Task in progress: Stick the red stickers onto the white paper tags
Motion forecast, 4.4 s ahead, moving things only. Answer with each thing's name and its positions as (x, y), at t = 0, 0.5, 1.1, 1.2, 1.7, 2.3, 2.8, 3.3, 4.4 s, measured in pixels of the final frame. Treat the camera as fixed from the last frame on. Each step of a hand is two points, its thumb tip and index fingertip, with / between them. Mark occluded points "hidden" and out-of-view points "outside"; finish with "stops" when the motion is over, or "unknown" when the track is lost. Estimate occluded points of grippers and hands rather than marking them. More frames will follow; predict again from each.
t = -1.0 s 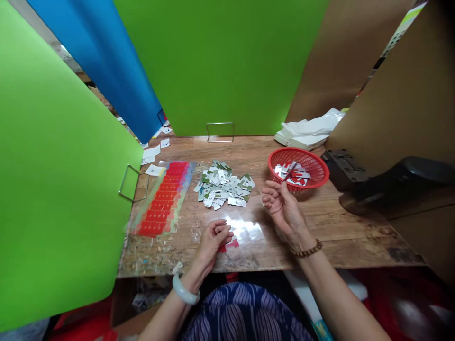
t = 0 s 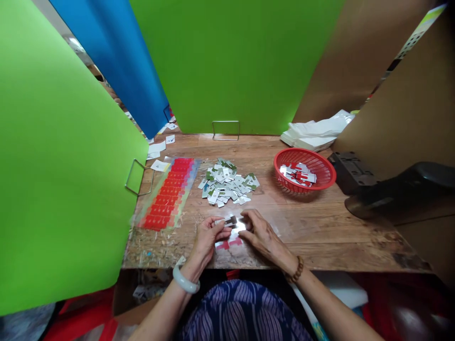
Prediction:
white paper tag: (227, 221) (226, 222) (225, 222) (224, 222) (225, 222) (231, 229) stops
red sticker: (237, 242) (235, 242) (235, 241) (234, 241) (239, 233) (238, 230) stops
left hand: (225, 222)/(223, 219) (227, 222)/(221, 221) (226, 222)/(223, 220) (226, 222)/(223, 220) (225, 224)/(223, 220) (231, 230)/(231, 224) (233, 230)/(233, 224) (233, 230)/(233, 224) (238, 228)/(232, 223)
right hand: (242, 233)/(239, 221) (245, 240)/(239, 241) (242, 240)/(239, 243) (244, 240)/(240, 244) (245, 236)/(247, 236) (242, 231)/(245, 230) stops

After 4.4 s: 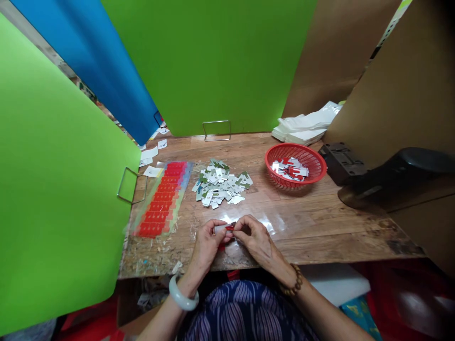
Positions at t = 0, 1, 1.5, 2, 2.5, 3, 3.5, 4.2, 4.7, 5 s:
right hand: (238, 231)/(237, 234) (238, 226)/(237, 230) (238, 228)/(237, 230) (242, 218)/(242, 215) (235, 223)/(233, 219) (235, 227)/(229, 222) (231, 227)/(231, 224) (236, 224)/(230, 226) (241, 222)/(238, 216) (235, 224)/(229, 222)

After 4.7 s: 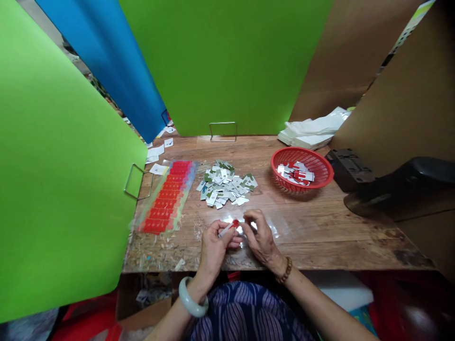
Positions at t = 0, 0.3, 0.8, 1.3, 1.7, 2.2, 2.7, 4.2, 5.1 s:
white paper tag: (227, 229) (227, 230) (225, 233) (219, 235) (216, 239) (216, 240) (215, 241) (216, 237) (216, 236)
red sticker: (235, 224) (234, 223) (232, 229) (227, 229) (224, 232) (224, 234) (224, 235) hidden hidden
left hand: (237, 228)/(232, 229) (236, 229)/(232, 229) (234, 231)/(230, 231) (227, 234)/(224, 233) (225, 239)/(223, 237) (226, 241)/(223, 240) (223, 239)/(220, 238) stops
right hand: (246, 224)/(243, 217) (240, 225)/(234, 223) (240, 226)/(236, 231) (234, 235)/(241, 216) (230, 237)/(225, 231) (228, 235)/(225, 236) (232, 235)/(230, 227) (231, 234)/(227, 238) (229, 234)/(227, 239)

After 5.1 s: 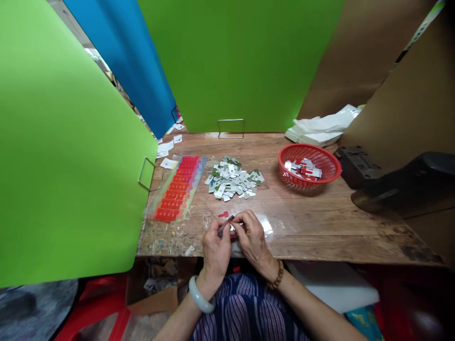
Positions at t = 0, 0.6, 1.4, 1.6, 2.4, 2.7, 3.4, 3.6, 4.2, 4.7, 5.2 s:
white paper tag: (225, 224) (227, 223) (223, 227) (225, 226) (224, 227) (222, 227) (223, 230) (222, 228) (226, 231) (227, 226) (234, 217)
red sticker: hidden hidden (233, 226) (234, 226) (233, 226) (232, 226) (234, 228) (232, 226) (235, 227) (237, 223) (243, 216)
left hand: (229, 226)/(231, 226) (227, 228)/(230, 225) (234, 228)/(229, 226) (236, 228)/(229, 226) (235, 227)/(229, 226) (233, 227)/(227, 226) (233, 230)/(228, 227) (234, 228)/(228, 226) (238, 230)/(233, 227) (236, 224)/(233, 224) (240, 221)/(234, 214)
right hand: (238, 222)/(236, 226) (236, 227)/(234, 230) (239, 223)/(238, 215) (241, 222)/(239, 216) (242, 226)/(235, 221) (242, 224)/(240, 208) (234, 219)/(237, 232) (234, 223)/(234, 229) (236, 223)/(237, 230) (248, 214)/(238, 225) (246, 217)/(249, 216)

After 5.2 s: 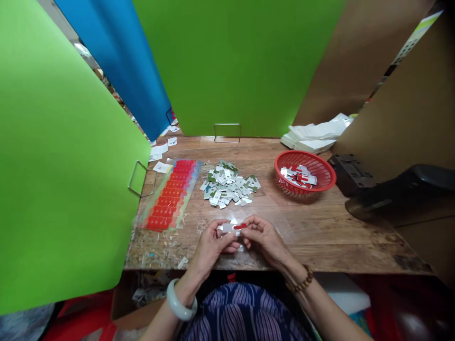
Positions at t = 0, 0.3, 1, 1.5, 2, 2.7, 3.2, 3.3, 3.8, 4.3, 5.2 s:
white paper tag: (230, 227) (306, 167) hidden hidden hidden hidden hidden hidden hidden hidden hidden
white paper tag: hidden hidden (225, 197) (225, 220) (205, 217) (206, 211) (209, 211) (209, 212) (209, 212) (213, 222) (222, 229)
red sticker: (219, 222) (219, 222) (219, 222) (219, 222) (219, 222) (219, 222) (219, 222) (219, 222) (218, 225) (228, 223) (226, 230)
left hand: (236, 232)/(230, 224) (233, 233)/(229, 227) (226, 224)/(223, 221) (231, 227)/(225, 227) (213, 216)/(206, 213) (212, 211)/(208, 207) (214, 211)/(210, 206) (215, 212)/(212, 208) (215, 213)/(211, 208) (215, 222)/(214, 218) (225, 227)/(224, 225)
right hand: (243, 229)/(245, 226) (272, 186)/(270, 186) (228, 192)/(226, 199) (236, 216)/(231, 216) (234, 238)/(232, 240) (224, 220)/(221, 222) (226, 223)/(220, 222) (226, 223)/(220, 219) (223, 227)/(222, 231) (231, 223)/(234, 226) (235, 230)/(235, 231)

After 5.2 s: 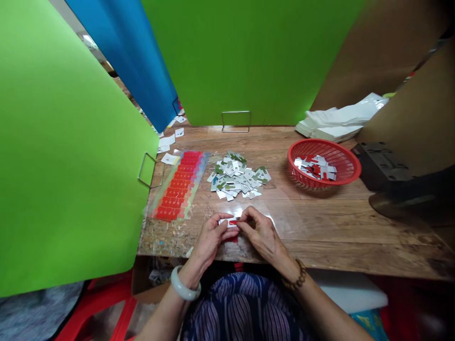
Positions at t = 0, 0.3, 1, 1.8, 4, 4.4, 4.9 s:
white paper tag: (229, 222) (229, 222) (227, 223) (228, 224) (239, 267) (277, 215) hidden
red sticker: (233, 223) (233, 222) (233, 224) (233, 225) (253, 251) (282, 212) hidden
left hand: (232, 220)/(231, 218) (232, 219)/(231, 217) (234, 224)/(230, 218) (234, 225)/(231, 220) (248, 277)/(245, 260) (241, 246)/(241, 239) (241, 246)/(251, 232)
right hand: (243, 224)/(242, 225) (243, 223)/(243, 225) (243, 224)/(242, 227) (244, 223)/(242, 226) (241, 282)/(253, 271) (290, 223)/(293, 222) (243, 193)/(242, 192)

